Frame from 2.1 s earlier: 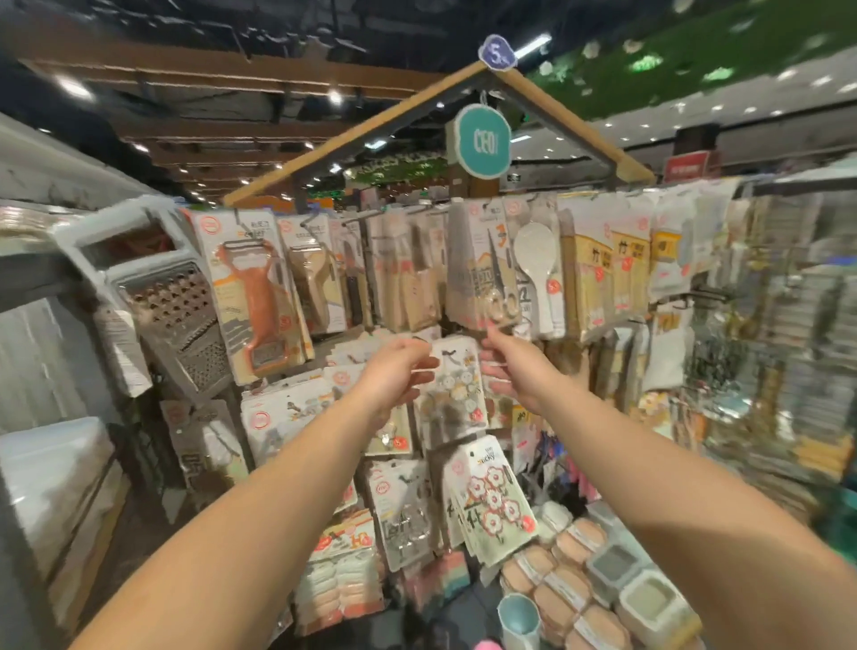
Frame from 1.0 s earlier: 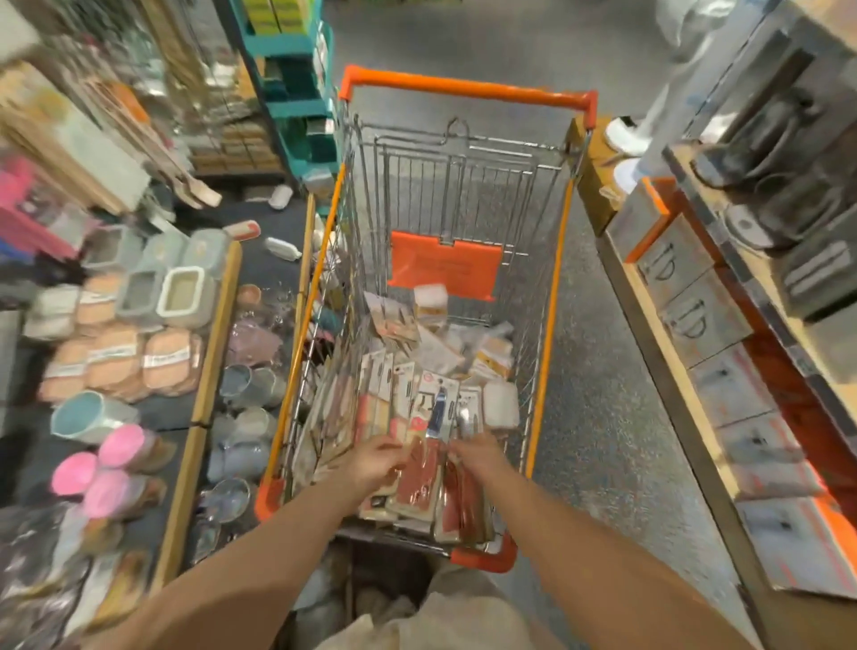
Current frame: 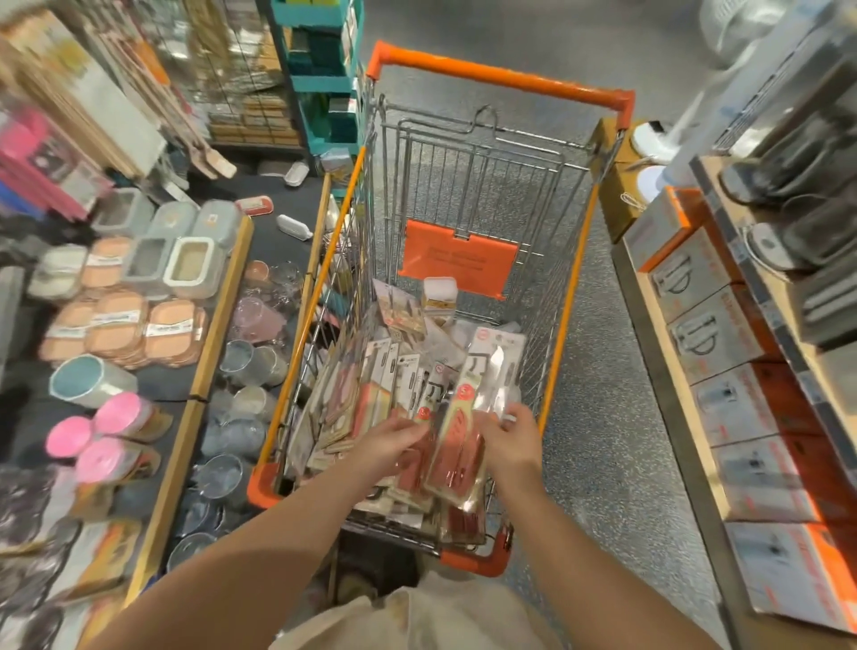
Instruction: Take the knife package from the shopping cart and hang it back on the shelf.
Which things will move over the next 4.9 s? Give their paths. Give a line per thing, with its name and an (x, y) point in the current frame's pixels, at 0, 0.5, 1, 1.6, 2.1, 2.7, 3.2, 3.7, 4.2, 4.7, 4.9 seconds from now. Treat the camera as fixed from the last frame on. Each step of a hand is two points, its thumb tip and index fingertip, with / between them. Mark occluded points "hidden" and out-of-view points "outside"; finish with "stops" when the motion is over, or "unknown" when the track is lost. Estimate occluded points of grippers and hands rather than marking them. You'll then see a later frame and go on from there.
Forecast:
red knife package: (463, 418) (376, 437) (342, 439) (358, 453) (325, 461) (317, 463) (325, 452) (312, 453) (306, 458) (51, 398) outside
red knife package: (423, 436) (423, 436) (425, 431) (386, 439) (348, 454) (342, 454) hidden hidden hidden hidden hidden
red knife package: (469, 496) (469, 496) (469, 496) (469, 496) (454, 466) (424, 455) (325, 460) (304, 452) (287, 473) outside hidden
pink knife package: hidden hidden hidden hidden hidden hidden (458, 451) (460, 453) (462, 452) (211, 343) outside
left hand: (430, 428)/(424, 430) (373, 436)/(376, 435) (339, 449)/(344, 440) (372, 409)/(380, 423) (360, 456)/(347, 438) (359, 465)/(350, 440) (374, 460)/(367, 440) (354, 467)/(351, 447) (351, 469)/(350, 453) (171, 390)/(141, 367) outside
right hand: (477, 410)/(487, 415) (468, 426)/(454, 441) (410, 459)/(425, 467) (407, 447)/(407, 441) (450, 446)/(474, 448) (448, 436)/(451, 436) (385, 419)/(367, 428) (445, 449)/(475, 456) (467, 445)/(475, 448) (236, 330)/(272, 335) outside/(33, 326)

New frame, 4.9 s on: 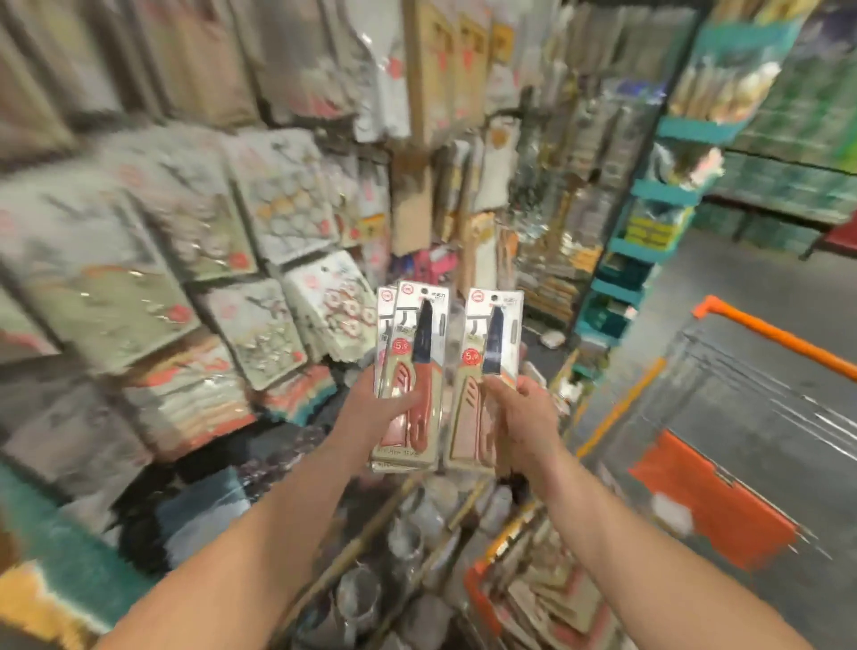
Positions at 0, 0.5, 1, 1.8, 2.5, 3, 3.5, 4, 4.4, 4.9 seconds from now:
red knife package: (383, 375) (156, 177) (121, 41) (122, 50) (49, 40) (124, 84) hidden hidden hidden hidden
red knife package: hidden hidden hidden hidden hidden hidden (159, 86) (179, 93) (181, 92) (187, 88)
red knife package: (415, 375) (201, 163) (184, 24) (188, 25) (121, 7) (175, 23) outside outside outside outside
pink knife package: (483, 381) (316, 180) (290, 4) outside outside outside outside outside outside hidden
left hand: (435, 390)/(405, 366) (259, 189)/(199, 180) (211, 82)/(171, 61) (202, 85)/(161, 62) (155, 76)/(122, 59) (155, 65)/(164, 76) (148, 66)/(151, 70) (169, 69)/(168, 77) (171, 72)/(167, 76) (185, 71)/(173, 73)
right hand: (485, 378)/(495, 392) (326, 199)/(335, 198) (287, 10)/(301, 26) outside/(280, 23) (181, 81)/(186, 91) (206, 97)/(212, 109) (290, 26)/(289, 42) (319, 17)/(334, 32) (301, 2)/(297, 43) (254, 44)/(258, 65)

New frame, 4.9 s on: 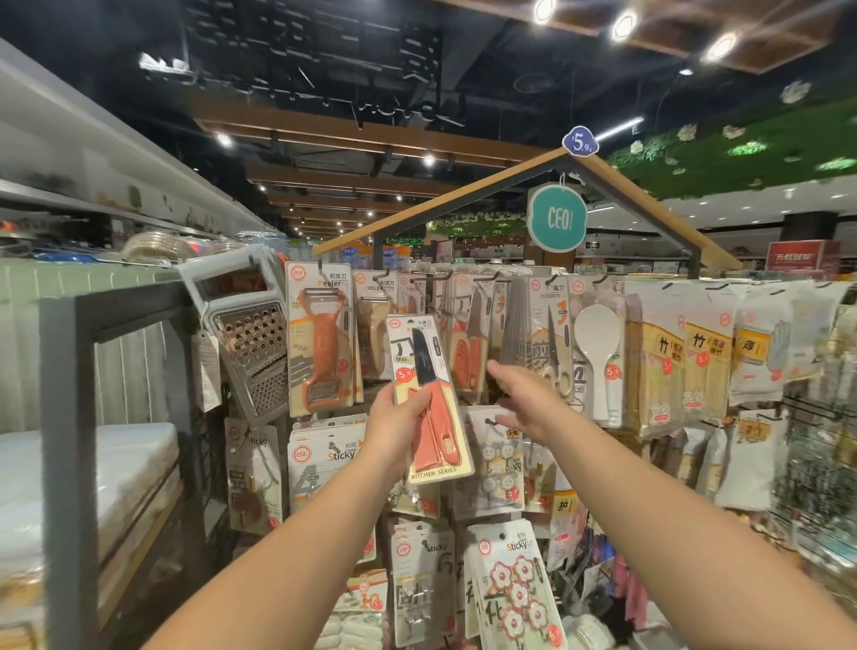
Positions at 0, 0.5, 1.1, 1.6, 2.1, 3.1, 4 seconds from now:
red knife package: hidden (402, 395) (419, 398) (420, 402) (419, 402) (516, 341) (466, 336)
red knife package: (428, 397) (439, 401) (506, 351) (504, 339) (469, 340) (469, 340) hidden
left hand: (431, 387)/(424, 386) (440, 398)/(427, 388) (420, 401)/(419, 393) (419, 405)/(418, 397) (417, 405)/(419, 394) (459, 401)/(449, 394) (477, 436)/(473, 431)
right hand: (483, 367)/(485, 372) (453, 427)/(465, 425) (521, 374)/(514, 380) (523, 350)/(513, 358) (477, 375)/(476, 397) (518, 382)/(524, 377) (510, 429)/(510, 432)

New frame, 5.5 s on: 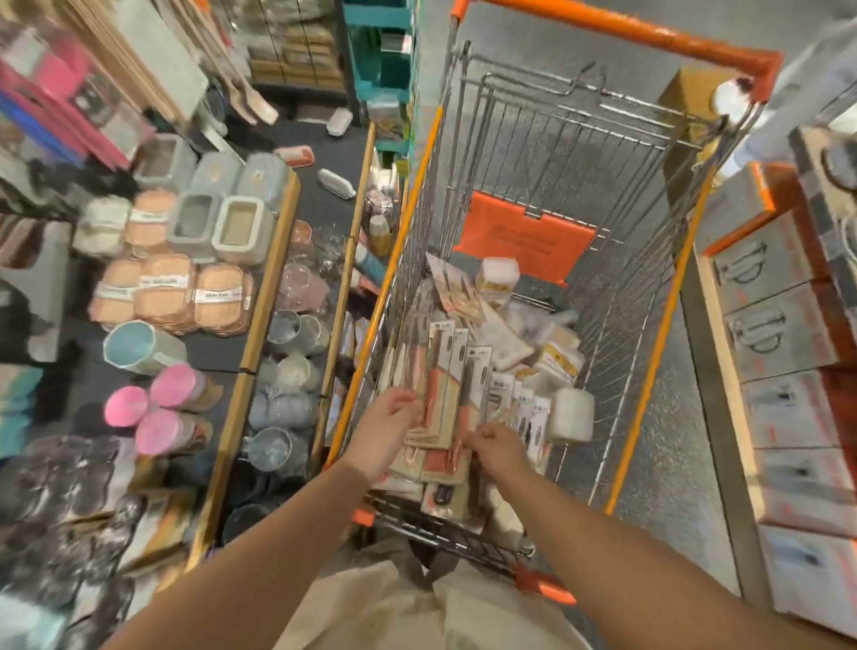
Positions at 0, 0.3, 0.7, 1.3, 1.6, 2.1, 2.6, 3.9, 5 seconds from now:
red knife package: (465, 413) (496, 409) (418, 393) (369, 420) (357, 428) (367, 426) (347, 426) hidden hidden
red knife package: (449, 395) (449, 395) (449, 395) (449, 395) (431, 382) (467, 388) (374, 444) (335, 423) (279, 445)
white knife package: hidden hidden hidden hidden hidden hidden (443, 387) (431, 363) (326, 420)
left hand: (419, 406)/(418, 396) (436, 400)/(431, 394) (432, 389)/(424, 383) (384, 418)/(388, 403) (371, 424)/(374, 413) (380, 412)/(380, 404) (386, 417)/(387, 405) (346, 384)/(359, 389) (329, 412)/(329, 400)
right hand: (458, 436)/(475, 447) (515, 434)/(509, 448) (480, 419)/(467, 431) (452, 383)/(456, 401) (432, 364)/(440, 374) (485, 402)/(478, 416) (441, 433)/(428, 444) (450, 374)/(436, 384) (436, 365)/(439, 375)

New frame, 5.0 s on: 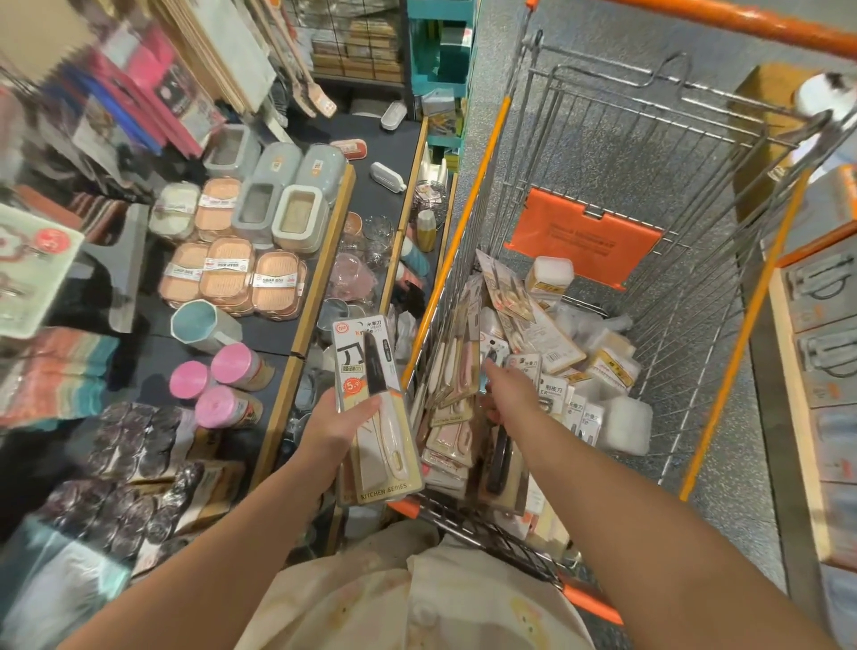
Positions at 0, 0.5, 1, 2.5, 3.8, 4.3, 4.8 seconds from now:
red knife package: (348, 429) (366, 417) (325, 257) hidden hidden hidden hidden
white knife package: (376, 409) (394, 388) (369, 215) hidden hidden hidden hidden
pink knife package: (489, 375) (513, 347) (491, 50) hidden hidden hidden hidden
left hand: (381, 402)/(381, 389) (400, 379)/(394, 367) (367, 201)/(339, 189) unknown
right hand: (486, 363)/(487, 373) (541, 374)/(527, 386) (547, 199)/(535, 217) unknown

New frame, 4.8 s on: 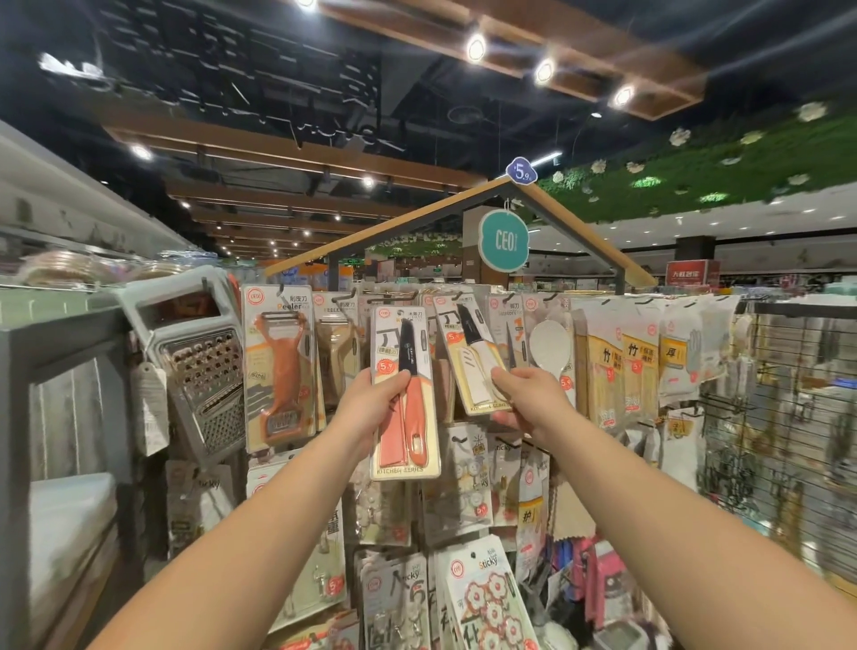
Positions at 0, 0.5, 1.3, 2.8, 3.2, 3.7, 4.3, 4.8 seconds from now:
red knife package: hidden hidden (424, 406) (413, 398) (444, 397) (475, 347) (456, 355) (449, 366)
red knife package: (403, 393) (430, 387) (468, 383) (433, 363) (433, 363) (433, 363) (433, 363) hidden
left hand: (407, 372)/(406, 373) (437, 372)/(431, 367) (430, 399)/(428, 389) (417, 392)/(414, 385) (447, 391)/(444, 382) (425, 372)/(407, 370) (417, 377)/(399, 371) (557, 505)/(556, 500)
right hand: (489, 368)/(501, 373) (454, 421)/(458, 431) (492, 402)/(497, 407) (467, 385)/(472, 393) (450, 442)/(447, 443) (484, 379)/(479, 375) (469, 373)/(473, 371) (598, 515)/(600, 526)

